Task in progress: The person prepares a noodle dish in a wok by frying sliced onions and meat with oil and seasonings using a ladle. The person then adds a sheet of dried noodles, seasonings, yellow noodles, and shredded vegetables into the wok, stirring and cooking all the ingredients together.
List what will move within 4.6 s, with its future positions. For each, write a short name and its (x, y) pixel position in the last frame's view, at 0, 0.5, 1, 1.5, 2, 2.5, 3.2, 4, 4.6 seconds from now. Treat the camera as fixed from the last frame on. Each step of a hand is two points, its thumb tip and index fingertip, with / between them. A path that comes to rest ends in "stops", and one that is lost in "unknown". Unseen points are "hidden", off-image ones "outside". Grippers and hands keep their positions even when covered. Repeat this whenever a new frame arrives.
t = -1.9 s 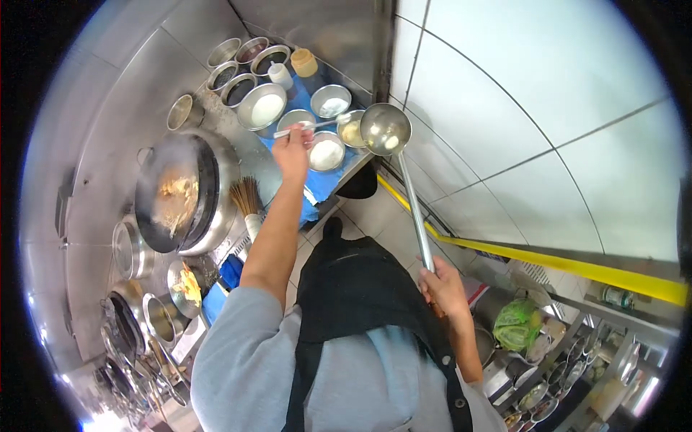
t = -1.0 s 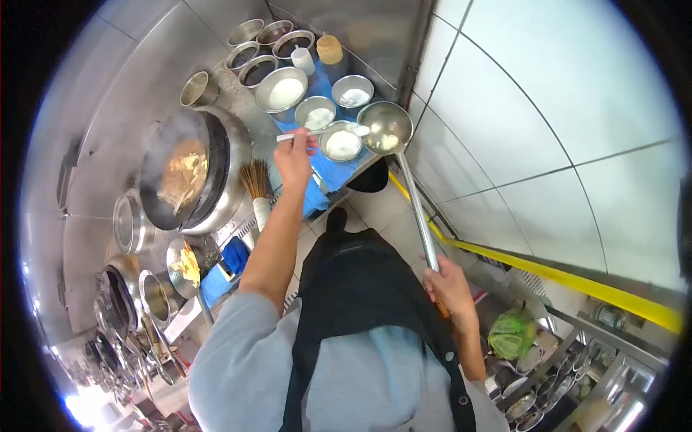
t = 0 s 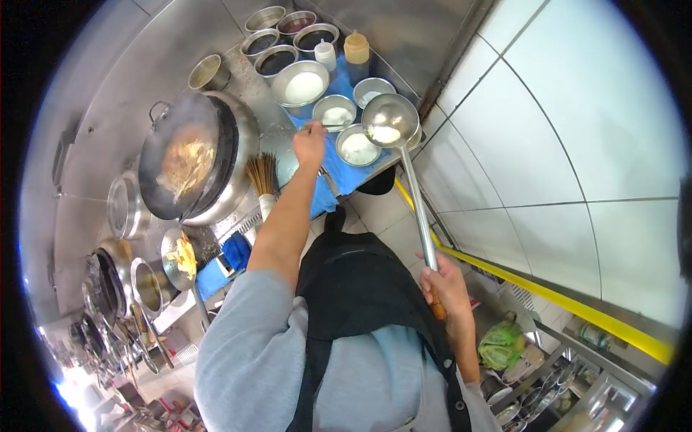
long steel ladle with wooden grip: (405, 158) (405, 159) (366, 131) (168, 172) (163, 171) (167, 166) (176, 137) (159, 161) (121, 234)
small metal seasoning spoon: (329, 126) (309, 121) (348, 151) (359, 145) stops
left hand: (314, 123)/(316, 124) (290, 122)/(297, 122) (333, 156)/(331, 157) (235, 233)/(226, 222) (187, 268)/(181, 259) (189, 274)/(184, 267) (230, 279)/(224, 274) (279, 310)/(283, 315) (278, 353)/(283, 355)
right hand: (421, 269)/(415, 256) (419, 265)/(413, 253) (398, 246)/(391, 232) (213, 210)/(209, 193) (202, 214)/(201, 191) (213, 211)/(210, 184) (222, 169)/(215, 148) (216, 187)/(197, 168) (154, 257)/(152, 246)

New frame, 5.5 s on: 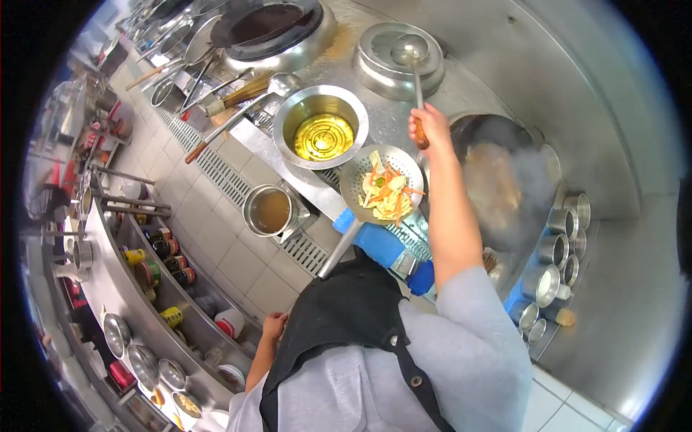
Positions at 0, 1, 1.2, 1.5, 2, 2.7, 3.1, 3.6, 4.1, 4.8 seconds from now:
long steel ladle with wooden grip: (416, 76) (521, 238) (532, 239) (528, 218) (540, 247) (516, 242) (535, 227) (529, 224) (529, 218) (495, 250)
left hand: (282, 314)/(280, 316) (304, 301)/(301, 303) (329, 306)/(324, 304) (369, 303)/(362, 298) (454, 287)/(456, 275) (490, 261)/(487, 257) (490, 260)/(487, 256) (489, 259)/(487, 255) (479, 278)/(486, 264) (270, 391)/(266, 386)
right hand: (409, 112)/(411, 107) (491, 300)/(507, 280) (498, 302)/(514, 281) (514, 287)/(524, 265) (515, 309)/(524, 286) (503, 313)/(512, 290) (513, 288)/(525, 267) (509, 293)/(518, 272) (508, 283)/(518, 263) (482, 299)/(496, 274)

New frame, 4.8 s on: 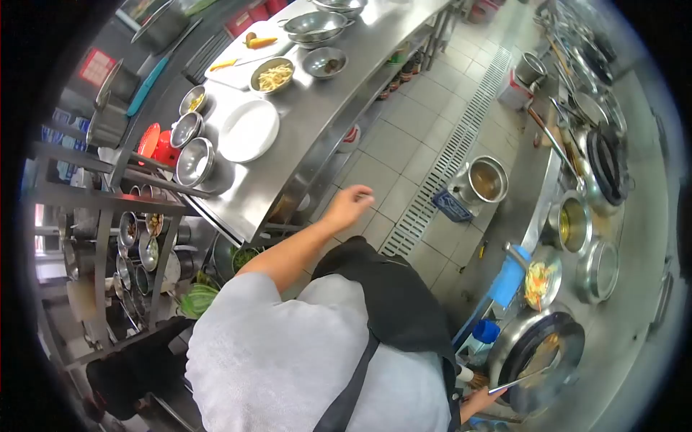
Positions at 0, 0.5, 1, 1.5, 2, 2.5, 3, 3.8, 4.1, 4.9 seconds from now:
long steel ladle with wooden grip: (530, 376) (514, 384) (535, 388) (533, 385) (525, 401) (550, 387) (532, 397) (549, 392) (549, 386) (531, 391)
steel noodle bowl: (272, 76) (272, 76) (265, 78) (480, 225) (557, 330) (589, 345) (577, 369) (578, 352) (570, 360) (540, 219)
thick yellow noodles: (275, 77) (275, 77) (265, 81) (472, 220) (545, 311) (575, 327) (559, 361) (540, 361) stops
left hand: (370, 199)/(368, 193) (294, 96)/(285, 88) (270, 85)/(268, 83) (451, 220)/(453, 215) (545, 301)/(544, 300) (580, 314)/(579, 312) (571, 347)/(572, 348) (555, 313)/(554, 311) (542, 319)/(543, 317) (477, 206)/(473, 206)
right hand: (483, 388)/(503, 388) (487, 388)/(505, 386) (495, 390)/(508, 394) (481, 410)/(497, 408) (474, 411)/(488, 413) (510, 395)/(521, 396) (498, 388)/(502, 396) (506, 403)/(518, 404) (501, 404)/(515, 404) (493, 396)/(508, 398)

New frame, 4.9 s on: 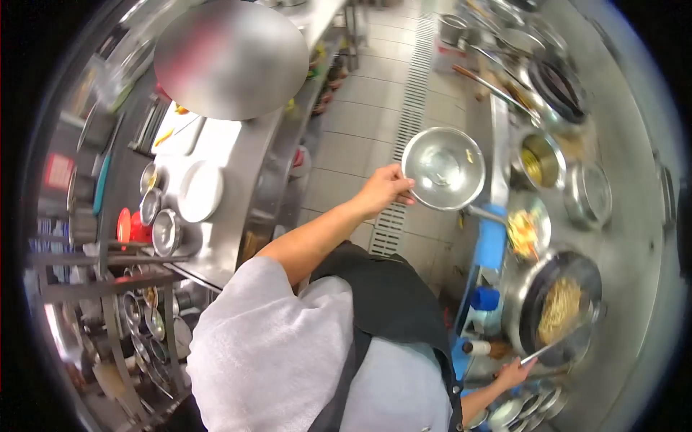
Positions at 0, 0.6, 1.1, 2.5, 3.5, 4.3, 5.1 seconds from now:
long steel ladle with wooden grip: (555, 342) (556, 342) (557, 342) (568, 325) (604, 292) (655, 206) (571, 339)
steel noodle bowl: (442, 168) (204, 134) (225, 143) hidden hidden hidden hidden
left hand: (408, 181)/(405, 182) (209, 147)/(214, 146) (365, 250)/(365, 244) (423, 212)/(419, 210) (416, 204)/(410, 204) (390, 193)/(386, 194) (422, 229)/(418, 229)
right hand: (515, 359)/(533, 356) (509, 342)/(523, 341) (513, 361)/(527, 361) (523, 351)/(535, 351) (560, 308)/(571, 314) (637, 203)/(645, 215) (524, 350)/(538, 354)

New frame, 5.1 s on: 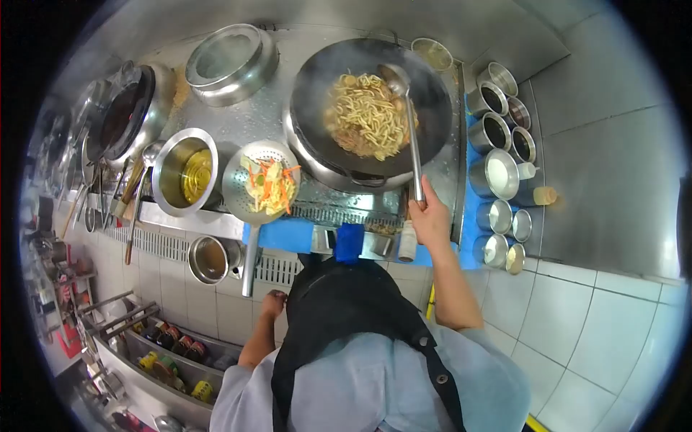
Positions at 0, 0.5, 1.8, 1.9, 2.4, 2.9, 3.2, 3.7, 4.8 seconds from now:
long steel ladle with wooden grip: (410, 113) (426, 116) (398, 110) (401, 115) (393, 157) (418, 169) (436, 143) (393, 144) (434, 164)
perforated steel skimmer: (262, 181) (262, 181) (262, 181) (262, 181) (262, 181) (262, 181) (262, 181) (261, 181) (333, 96)
shredded cabbage and carrots: (270, 185) (270, 185) (270, 185) (270, 185) (270, 185) (270, 185) (270, 185) (269, 182) (328, 98)
left hand: (280, 293)/(282, 295) (336, 285)/(330, 285) (363, 247)/(355, 240) (361, 247)/(354, 241) (359, 245)/(352, 239) (359, 243)/(352, 238) (325, 267)/(323, 266) (235, 271)/(244, 267) (319, 196)/(310, 193)
right hand: (413, 206)/(423, 177) (439, 195)/(442, 169) (440, 195)/(440, 168) (441, 208)/(442, 180) (450, 254)/(447, 225) (475, 256)/(472, 229) (456, 231)/(462, 202) (442, 238)/(440, 208) (436, 260)/(436, 244)

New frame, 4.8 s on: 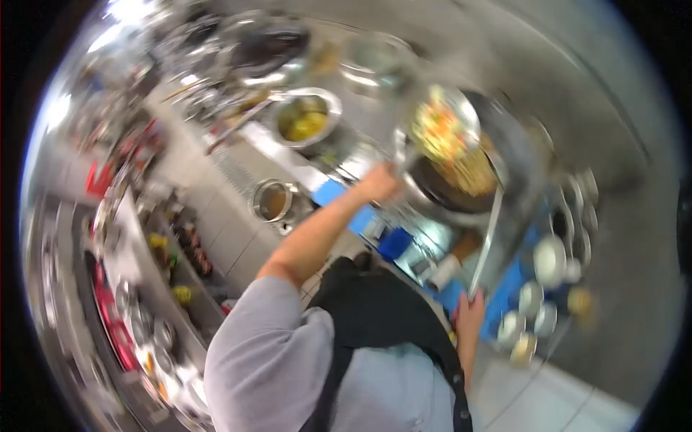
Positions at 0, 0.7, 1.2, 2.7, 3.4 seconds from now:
long steel ladle with wooden grip: (495, 211) (478, 172) (479, 149) (486, 168) (512, 192)
perforated steel skimmer: (443, 124) (468, 109) (462, 101) (359, 151) (378, 164)
shredded cabbage and carrots: (439, 127) (463, 158) stops
left hand: (397, 184)/(392, 180) (408, 159)/(405, 144) (394, 149)/(393, 132) (321, 211)/(322, 210) (375, 205)/(376, 186)
right hand: (458, 294)/(465, 282) (469, 248)/(484, 229) (464, 240)/(481, 218) (456, 227)/(475, 215) (466, 268)/(485, 256)

